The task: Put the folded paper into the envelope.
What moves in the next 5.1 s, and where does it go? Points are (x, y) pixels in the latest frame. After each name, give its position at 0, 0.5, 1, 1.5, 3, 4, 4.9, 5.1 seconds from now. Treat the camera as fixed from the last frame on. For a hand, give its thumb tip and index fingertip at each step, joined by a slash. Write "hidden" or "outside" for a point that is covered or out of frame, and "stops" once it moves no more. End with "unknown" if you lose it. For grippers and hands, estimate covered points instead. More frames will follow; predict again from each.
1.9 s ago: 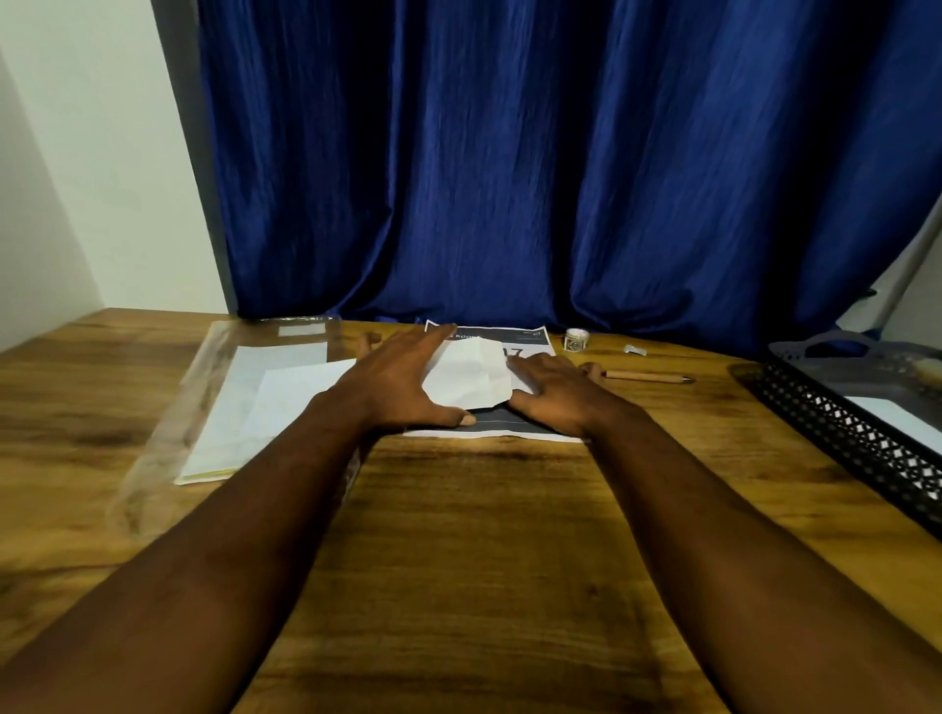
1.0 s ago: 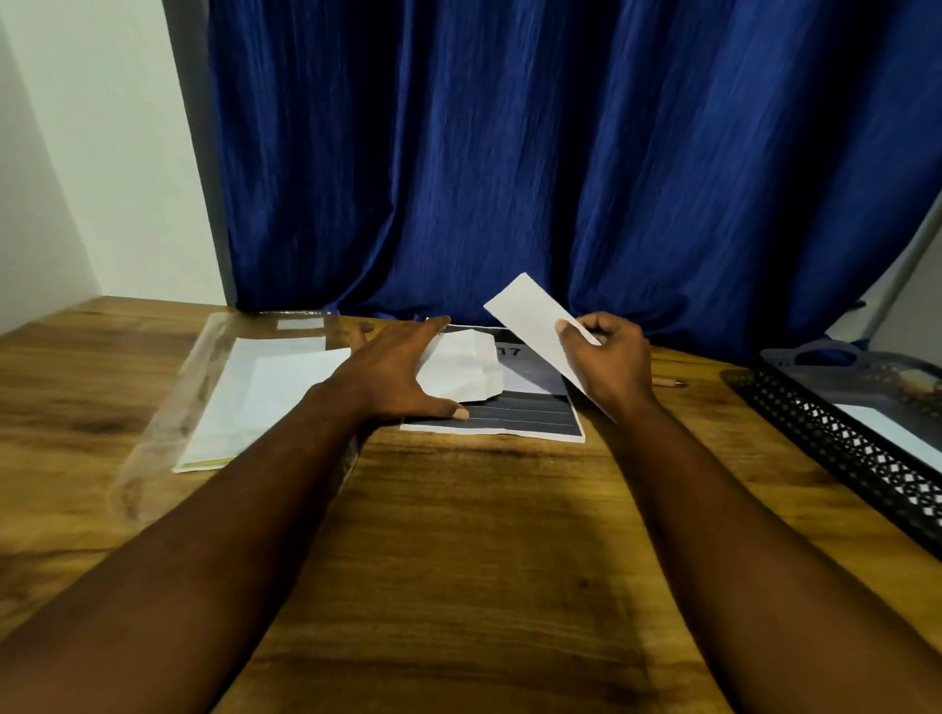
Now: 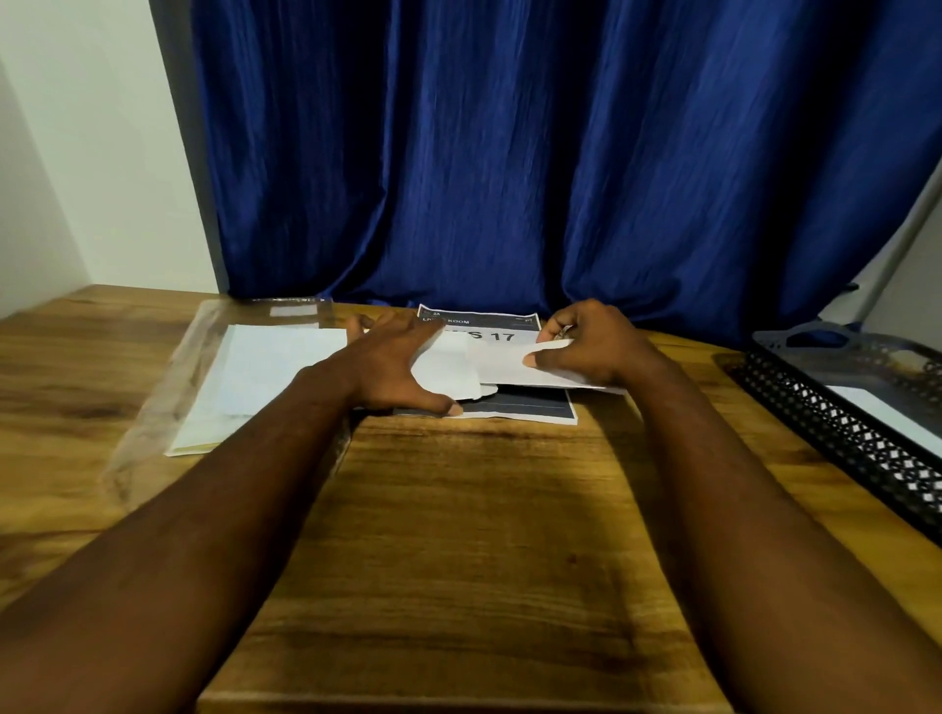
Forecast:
folded white paper: (542, 365) (526, 370) (503, 394) (495, 380) (486, 369) hidden hidden hidden
white envelope: (356, 371) (353, 390) (343, 384) (339, 373) (346, 373) (356, 371) (363, 392) (366, 392)
left hand: (458, 403)/(443, 318) (472, 386)/(449, 321) (441, 335)/(442, 345) (435, 325)/(434, 337) (436, 320)/(436, 324) (437, 314)/(440, 318) (485, 394)/(480, 372) (484, 396)/(482, 363)
right hand: (526, 360)/(542, 349) (500, 362)/(513, 349) (481, 358)/(484, 349) (502, 346)/(500, 323) (472, 355)/(466, 359) (454, 364)/(480, 343) (487, 380)/(495, 348) (479, 377)/(489, 349)

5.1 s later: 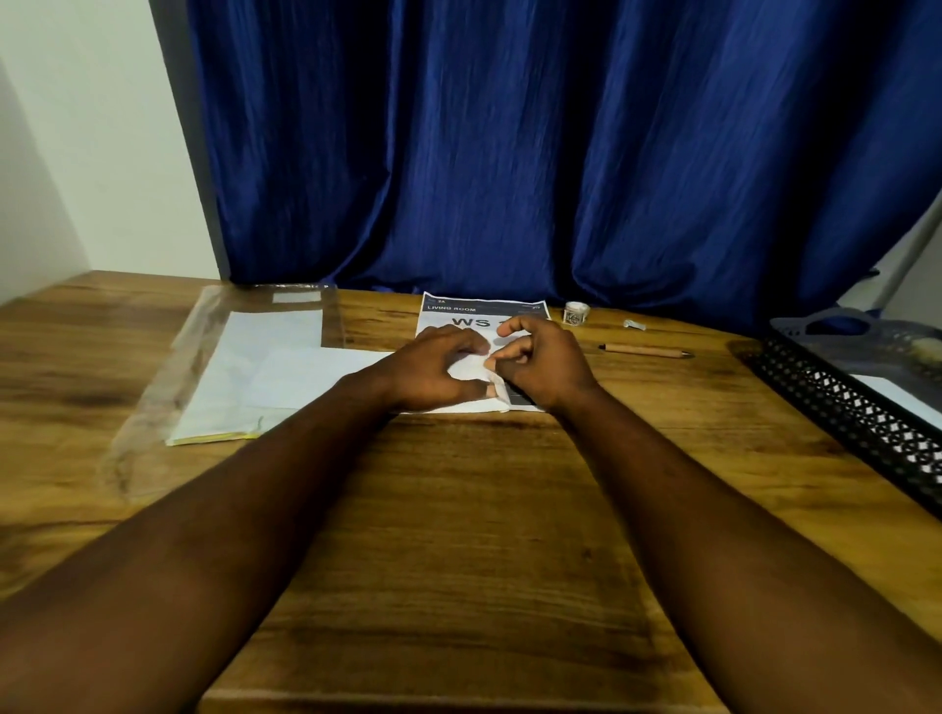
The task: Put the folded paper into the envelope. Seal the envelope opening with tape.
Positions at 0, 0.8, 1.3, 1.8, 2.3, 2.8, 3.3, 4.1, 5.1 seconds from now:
white envelope: (371, 380) (375, 379) (386, 344) (437, 350) (445, 374) stops
small tape roll: (575, 312) (575, 312) (575, 312) (575, 312) (575, 312) (576, 314) (551, 296) (484, 304) (487, 310)
left hand: (492, 384)/(490, 351) (487, 367)/(466, 318) (466, 303)/(468, 302) (512, 356)/(510, 352) (525, 377)/(516, 351) (537, 360)/(501, 366) (506, 337)/(494, 323) (475, 299)/(489, 307) (474, 300)/(492, 317)
right hand: (487, 365)/(498, 336) (494, 399)/(498, 352) (498, 367)/(508, 336) (562, 372)/(538, 370) (564, 358)/(547, 358) (569, 330)/(582, 300) (561, 313)/(562, 300) (493, 322)/(511, 293) (531, 310)/(525, 307)

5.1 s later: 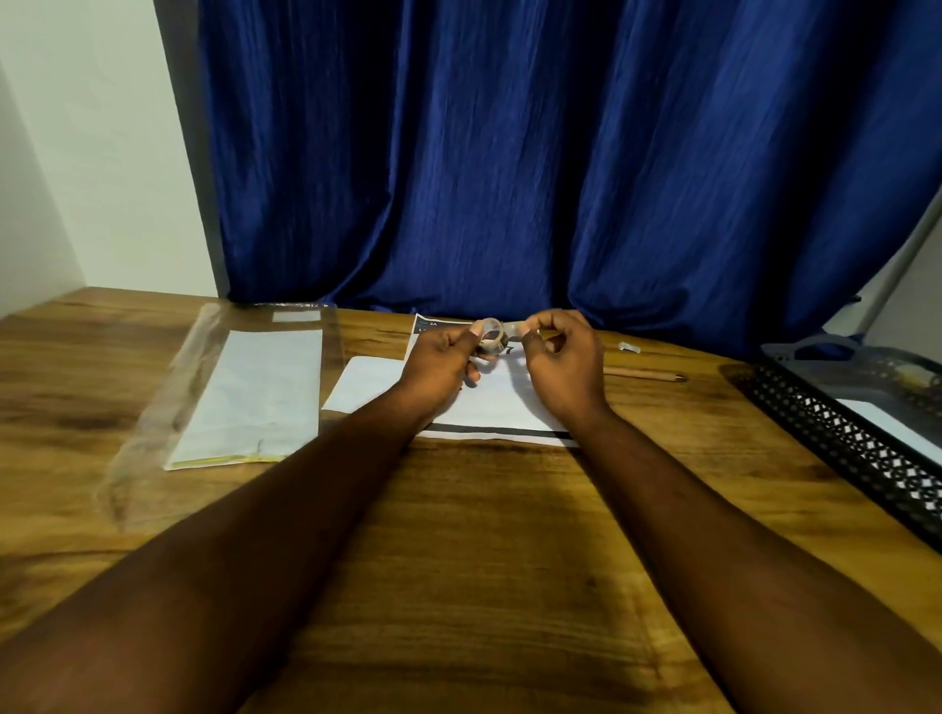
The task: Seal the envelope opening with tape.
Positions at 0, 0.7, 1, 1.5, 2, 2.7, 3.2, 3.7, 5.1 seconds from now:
white envelope: (447, 393) (447, 393) (447, 393) (447, 393) (447, 393) (439, 393) (418, 387) stops
small tape roll: (490, 336) (491, 336) (519, 316) (602, 328) (618, 339) stops
small printed piece of tape: (514, 330) (502, 315) (527, 299) (577, 302) (619, 305) (517, 358) (508, 352) stops
left hand: (475, 324)/(493, 341) (487, 328)/(497, 336) (493, 337)/(493, 342) (533, 391)/(514, 373) (530, 390)/(512, 361) (516, 384)/(504, 345) (488, 344)/(487, 335) (487, 337)/(486, 331) (500, 343)/(482, 330)
right hand: (530, 334)/(525, 331) (511, 329)/(506, 329) (540, 314)/(529, 314) (604, 346)/(611, 331) (624, 310)/(623, 317) (525, 363)/(524, 364) (517, 358)/(516, 360) (519, 360)/(522, 370) (520, 353)/(519, 331)

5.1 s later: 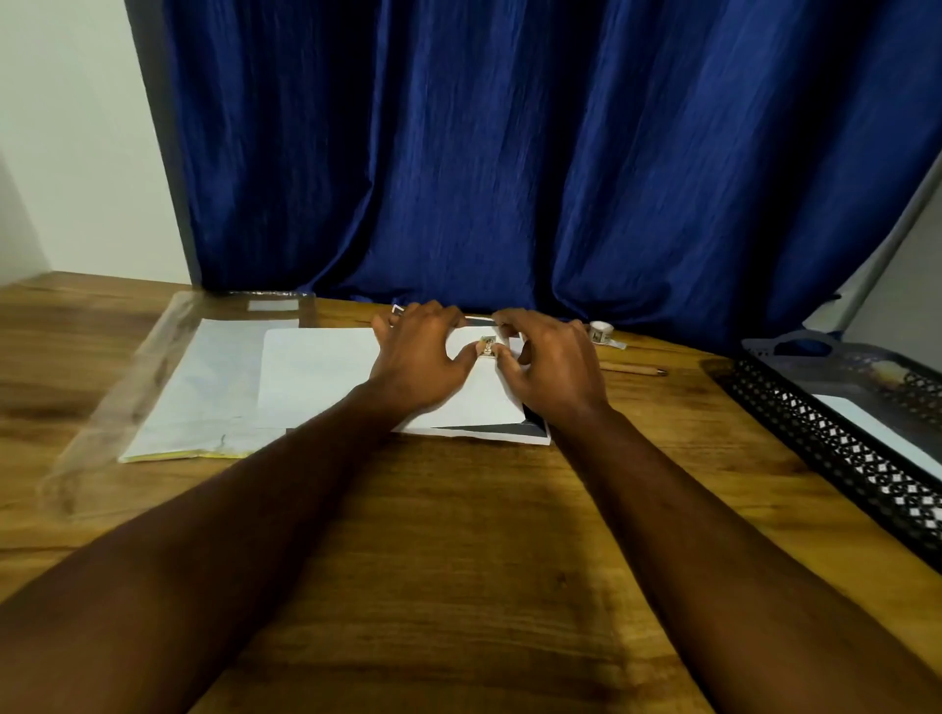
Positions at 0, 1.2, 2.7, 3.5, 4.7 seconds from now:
small printed piece of tape: (487, 347) (503, 346) (498, 357) (497, 353) (500, 368)
left hand: (479, 335)/(462, 322) (506, 348)/(474, 336) (496, 357)/(474, 335) (472, 339)/(469, 334) (475, 344)/(472, 337)
right hand: (499, 345)/(499, 323) (512, 341)/(506, 339) (499, 355)/(501, 354) (497, 351)/(498, 348) (501, 371)/(501, 366)

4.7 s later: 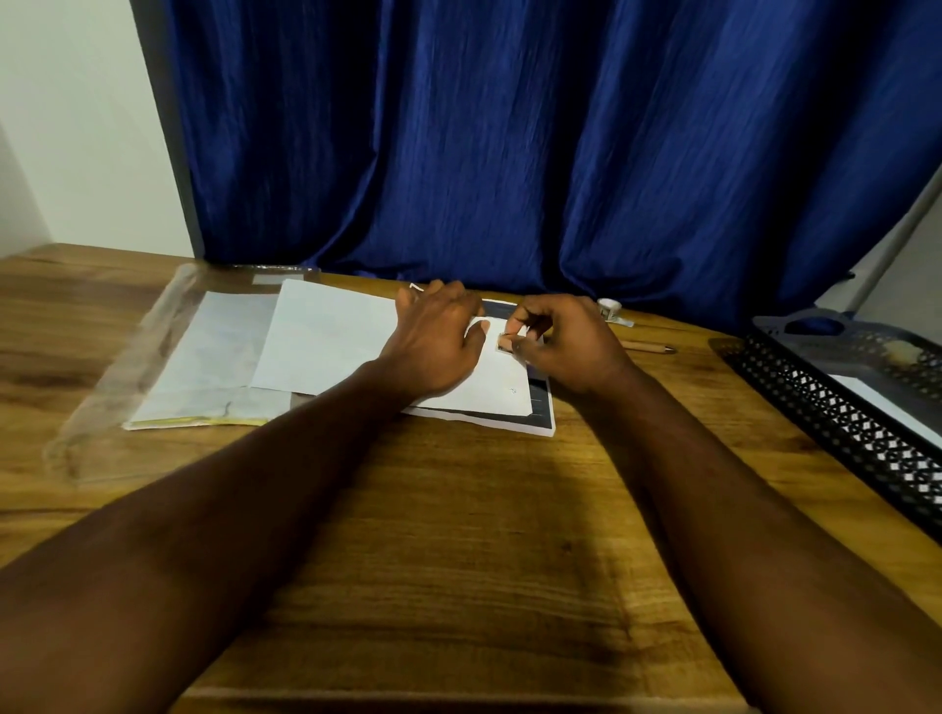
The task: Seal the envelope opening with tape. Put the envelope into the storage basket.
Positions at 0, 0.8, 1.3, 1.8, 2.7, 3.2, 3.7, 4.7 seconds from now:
white envelope: (393, 350) (400, 348) (394, 350) (396, 347) (450, 273) (508, 298) (718, 250) (894, 438)
small printed piece of tape: (506, 342) (514, 337) (510, 329) (509, 327) (534, 325) (557, 377) (765, 356) hidden
left hand: (482, 317)/(478, 310) (512, 333)/(489, 306) (503, 329)/(479, 304) (500, 328)/(476, 301) (439, 277)/(433, 273) (480, 287)/(488, 299) (628, 262)/(607, 297) (854, 385)/(828, 413)
right hand: (507, 345)/(507, 339) (510, 330)/(509, 302) (516, 319)/(511, 326) (511, 318)/(511, 338) (543, 314)/(531, 313) (543, 298)/(534, 297) (780, 252)/(764, 259) outside

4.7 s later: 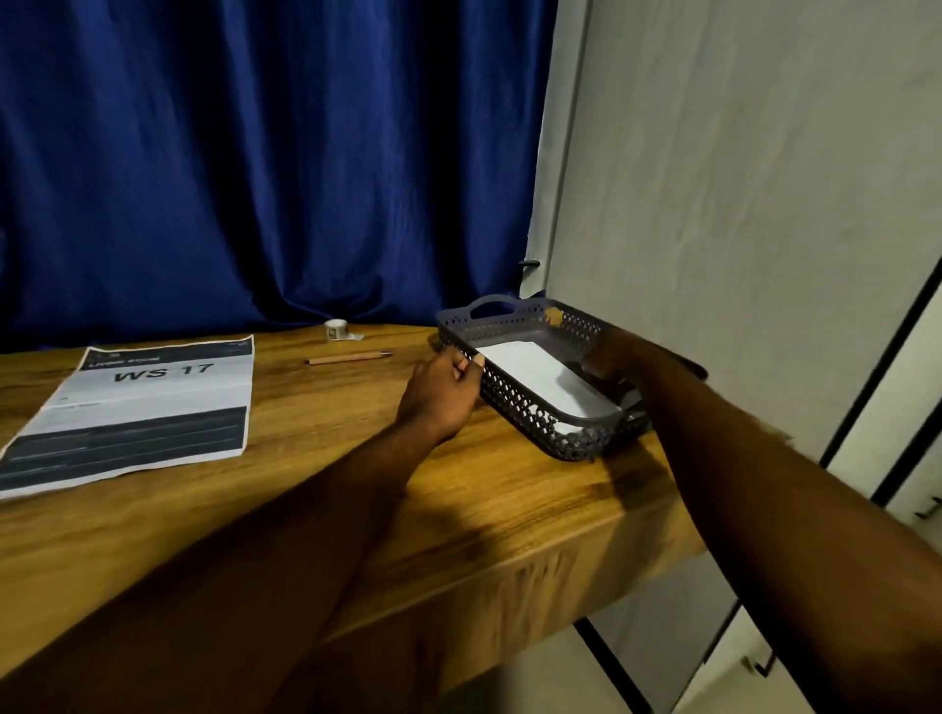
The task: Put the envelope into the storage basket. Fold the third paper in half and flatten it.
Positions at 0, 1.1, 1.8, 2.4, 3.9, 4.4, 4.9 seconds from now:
white envelope: (548, 381) (524, 365) stops
printed WS 17 sheet: (144, 406) (151, 404) (164, 420) (160, 413) (182, 439) stops
left hand: (481, 353)/(473, 377) (218, 391)/(199, 374) (159, 379)/(104, 350) (106, 377)/(107, 347) (150, 394)/(146, 375) (184, 385)/(149, 368) (182, 397)/(168, 372)
right hand: (582, 363)/(589, 366) (241, 369)/(239, 359) (206, 383)/(210, 382) (199, 376)/(206, 331) (159, 397)/(167, 379) (214, 378)/(247, 358) (195, 390)/(215, 373)

